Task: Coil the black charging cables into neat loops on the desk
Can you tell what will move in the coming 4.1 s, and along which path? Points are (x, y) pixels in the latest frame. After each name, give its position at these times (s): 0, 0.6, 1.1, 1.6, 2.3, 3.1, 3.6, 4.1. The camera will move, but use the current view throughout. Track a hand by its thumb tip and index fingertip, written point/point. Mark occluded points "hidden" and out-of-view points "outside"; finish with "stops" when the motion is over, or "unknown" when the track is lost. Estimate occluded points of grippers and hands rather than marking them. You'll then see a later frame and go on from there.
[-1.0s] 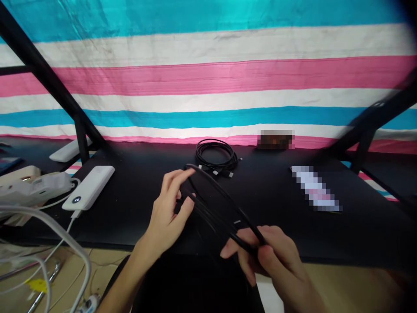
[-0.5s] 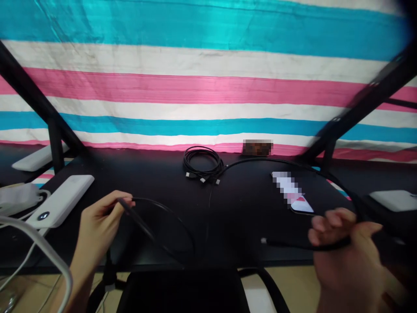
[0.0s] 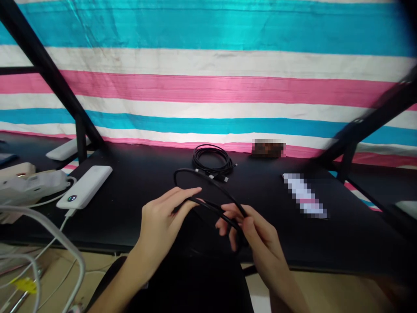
thick black cable: (210, 204) (216, 200) (227, 198) (220, 209) (225, 211) (207, 203) (217, 218) (215, 230)
left hand: (194, 199)/(201, 191) (191, 207)/(202, 197) (192, 200)/(194, 207) (194, 221)/(190, 216) (189, 207)/(183, 228) (181, 196)/(181, 217) (191, 198)/(198, 212) (194, 222)/(196, 220)
right hand: (241, 215)/(221, 208) (237, 210)/(229, 210) (256, 209)/(246, 204) (228, 218)/(234, 188) (266, 208)/(260, 209) (240, 202)/(230, 208) (250, 200)/(232, 194) (236, 225)/(233, 200)

